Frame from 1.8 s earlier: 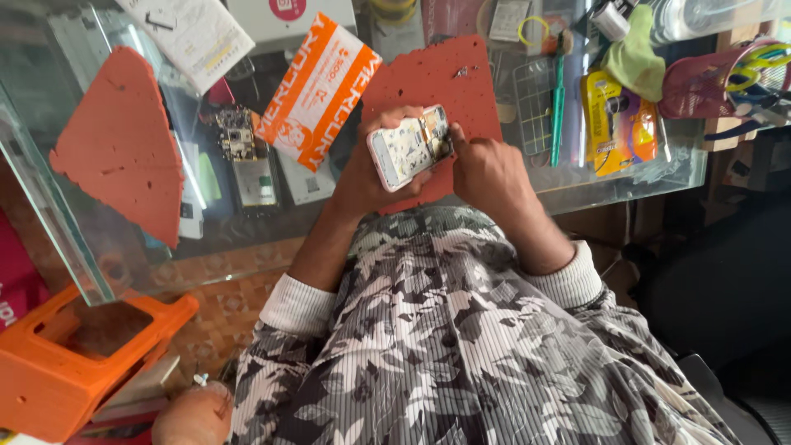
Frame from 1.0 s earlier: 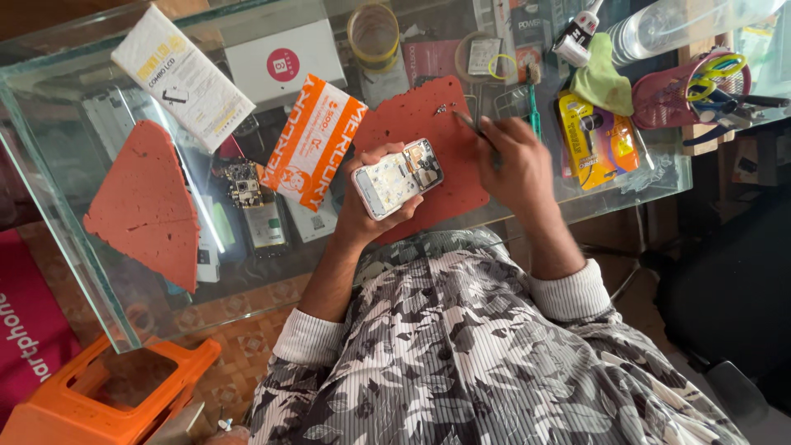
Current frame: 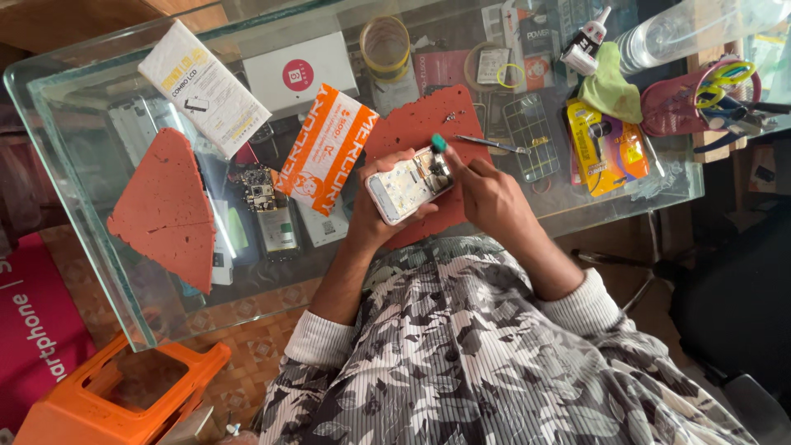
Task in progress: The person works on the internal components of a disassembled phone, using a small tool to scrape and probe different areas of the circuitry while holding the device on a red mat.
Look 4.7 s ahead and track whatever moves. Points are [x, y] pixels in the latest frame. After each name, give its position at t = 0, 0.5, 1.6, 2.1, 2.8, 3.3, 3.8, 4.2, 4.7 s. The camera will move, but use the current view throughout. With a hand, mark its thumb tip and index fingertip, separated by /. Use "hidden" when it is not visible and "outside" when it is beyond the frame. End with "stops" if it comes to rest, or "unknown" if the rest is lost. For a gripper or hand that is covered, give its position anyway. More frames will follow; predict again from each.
disassembled white phone: [410, 184] [405, 182] [400, 184] [402, 182] [399, 181] [401, 179] [402, 180] [402, 183] [426, 200]
green toothbrush: [450, 158] [457, 182] [434, 162] [445, 159] [444, 156] [456, 177] [458, 188] [456, 192] [453, 212]
left hand: [432, 213]/[390, 167] [427, 208]/[388, 165] [424, 205]/[385, 165] [425, 205]/[384, 165] [423, 204]/[383, 165] [423, 202]/[384, 162] [425, 204]/[386, 164] [426, 212]/[392, 165] [428, 215]/[419, 208]
right hand: [466, 186]/[448, 153] [476, 205]/[453, 171] [453, 190]/[435, 156] [463, 194]/[444, 155] [460, 190]/[441, 151] [474, 207]/[451, 171] [473, 214]/[453, 176] [477, 223]/[453, 184] [476, 239]/[458, 200]

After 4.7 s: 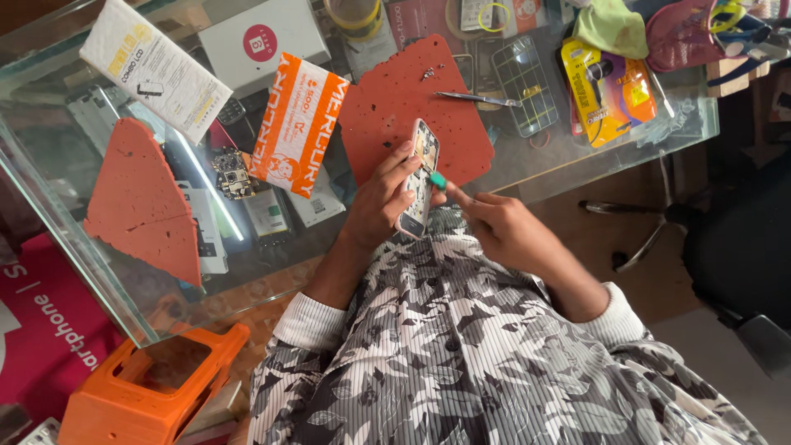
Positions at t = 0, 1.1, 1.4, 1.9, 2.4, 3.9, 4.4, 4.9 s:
disassembled white phone: [419, 177] [392, 176] [401, 178] [412, 177] stops
metal tweezers: [477, 99] [473, 101] [473, 104] [449, 167] [439, 163] [431, 163] stops
green toothbrush: [450, 188] [557, 66] stops
left hand: [423, 193]/[410, 187] [399, 232]/[365, 158] [395, 176]/[350, 142] [404, 156]/[392, 133] [402, 157]/[391, 135] [403, 154]/[385, 126] stops
right hand: [476, 214]/[453, 175] [492, 119]/[496, 93] [480, 121]/[488, 113] [462, 177]/[456, 166] [456, 182]/[446, 164] [444, 185]/[436, 164] [451, 183]/[444, 167] [453, 183]/[444, 169]

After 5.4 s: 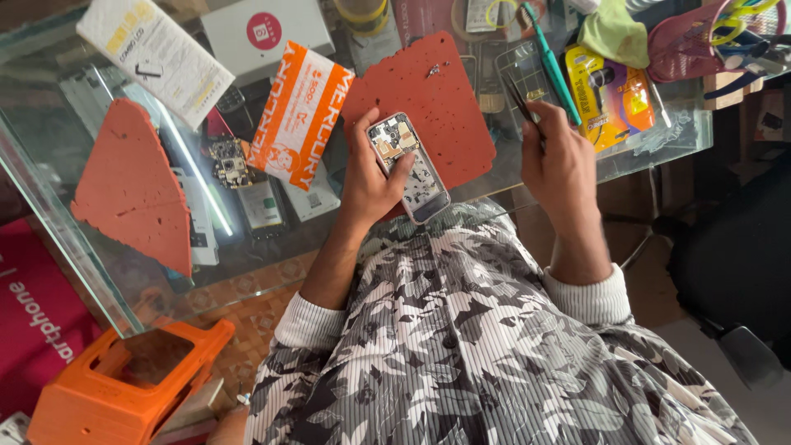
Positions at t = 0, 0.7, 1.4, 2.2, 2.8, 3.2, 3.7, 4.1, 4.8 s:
disassembled white phone: [409, 167] [401, 158] [415, 152] [408, 151] [410, 150] [410, 151] [413, 150] [424, 143] [438, 170]
metal tweezers: [523, 108] [486, 95] stops
blue screwdriver: hidden hidden outside [450, 125] [432, 134] [435, 136] [438, 194] [441, 179] [543, 74]
left hand: [408, 154]/[377, 114] [435, 177]/[387, 108] [433, 180]/[408, 123] [429, 174]/[415, 143] [427, 173]/[406, 139] [426, 172]/[403, 138] [422, 175]/[405, 138] [436, 171]/[411, 133] [430, 199]/[413, 175]
right hand: [524, 127]/[525, 110] [762, 46]/[784, 25] outside [444, 134]/[468, 109] [423, 142]/[424, 126] [426, 143]/[428, 125] [438, 181]/[419, 169] [465, 164]/[458, 160] [466, 88]/[461, 61]

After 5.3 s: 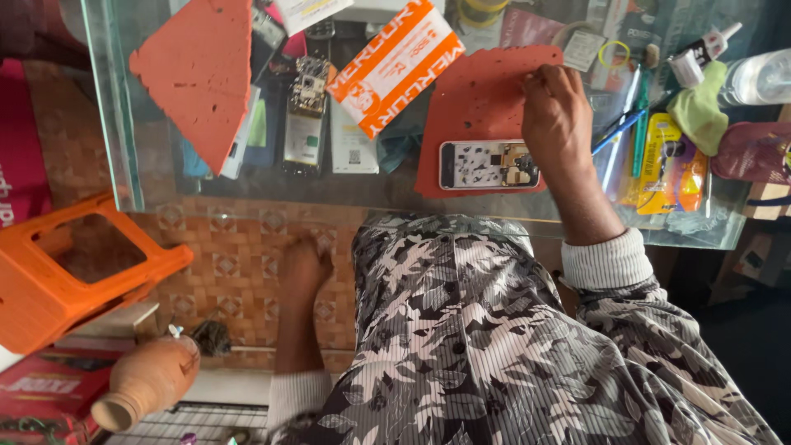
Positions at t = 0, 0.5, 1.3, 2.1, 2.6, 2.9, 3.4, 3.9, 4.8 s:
phone frame with green-labelled battery: [303, 136] [304, 132] [301, 131] [337, 136] [364, 140] [366, 140] [373, 145] stops
left hand: [327, 245]/[315, 241] [329, 155]/[283, 135] [318, 157]/[292, 148] [298, 149]/[287, 134] [382, 156]/[379, 133] [385, 156]/[376, 139] [327, 156]/[279, 134] [327, 166]/[277, 142] [327, 163]/[281, 142]
right hand: [532, 86]/[528, 79] [538, 93]/[533, 88] [547, 94]/[535, 89] [547, 88]/[536, 85] [547, 89]/[534, 83] [547, 90]/[535, 85] [546, 84]/[543, 73] [543, 88]/[544, 76] [547, 72]/[553, 68]

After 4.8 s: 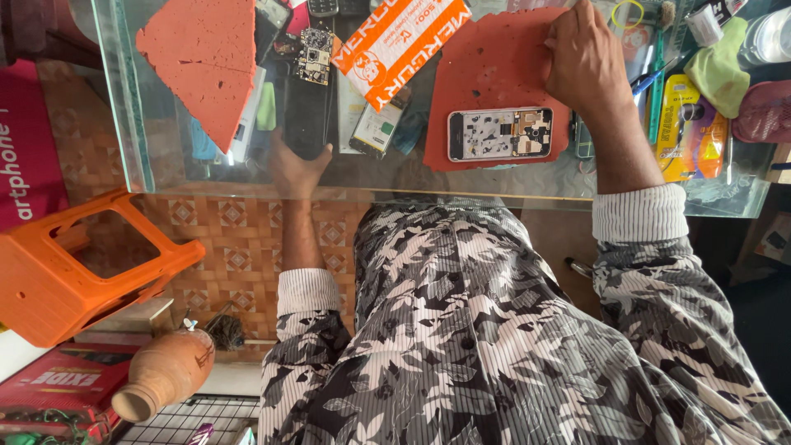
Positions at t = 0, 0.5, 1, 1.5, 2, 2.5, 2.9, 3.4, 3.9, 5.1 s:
black phone back cover: [308, 109] [322, 244] [388, 172] [497, 85] [497, 82] [483, 72] [484, 73] [488, 74] [365, 130] [314, 109]
small metal screws and parts: hidden hidden hidden hidden [482, 92] [467, 82] [470, 87] [477, 87] [360, 142] hidden
left hand: [329, 149]/[282, 127] [327, 274]/[295, 234] [385, 219]/[348, 159] [482, 145]/[459, 70] [486, 141]/[457, 67] [477, 127]/[440, 58] [482, 129]/[448, 59] [482, 132]/[448, 62] [386, 176]/[329, 126] [336, 140]/[286, 117]
right hand: [556, 44]/[562, 40] [557, 48]/[566, 47] [527, 95]/[533, 91] [499, 117]/[492, 102] [541, 105]/[528, 85] [568, 59]/[575, 54] [569, 52]/[574, 49] [520, 91]/[511, 78] [569, 47]/[567, 42] [542, 59]/[544, 59]

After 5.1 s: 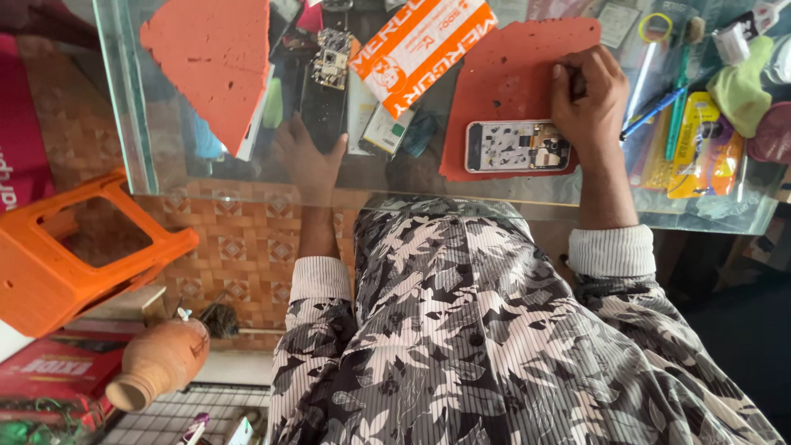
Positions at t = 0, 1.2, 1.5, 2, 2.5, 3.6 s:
phone frame with green-labelled battery: [388, 125] [383, 107] [331, 99] [328, 100] hidden hidden
left hand: [345, 138]/[295, 113] [399, 129]/[368, 101] [345, 120]/[303, 93] [338, 128]/[293, 102] [365, 130]/[333, 98] [360, 138]/[353, 117]
right hand: [564, 67]/[566, 67] [558, 64]/[562, 63] [559, 61]/[563, 60] [568, 65]/[576, 61] [554, 71]/[561, 65] [669, 32]/[639, 34]

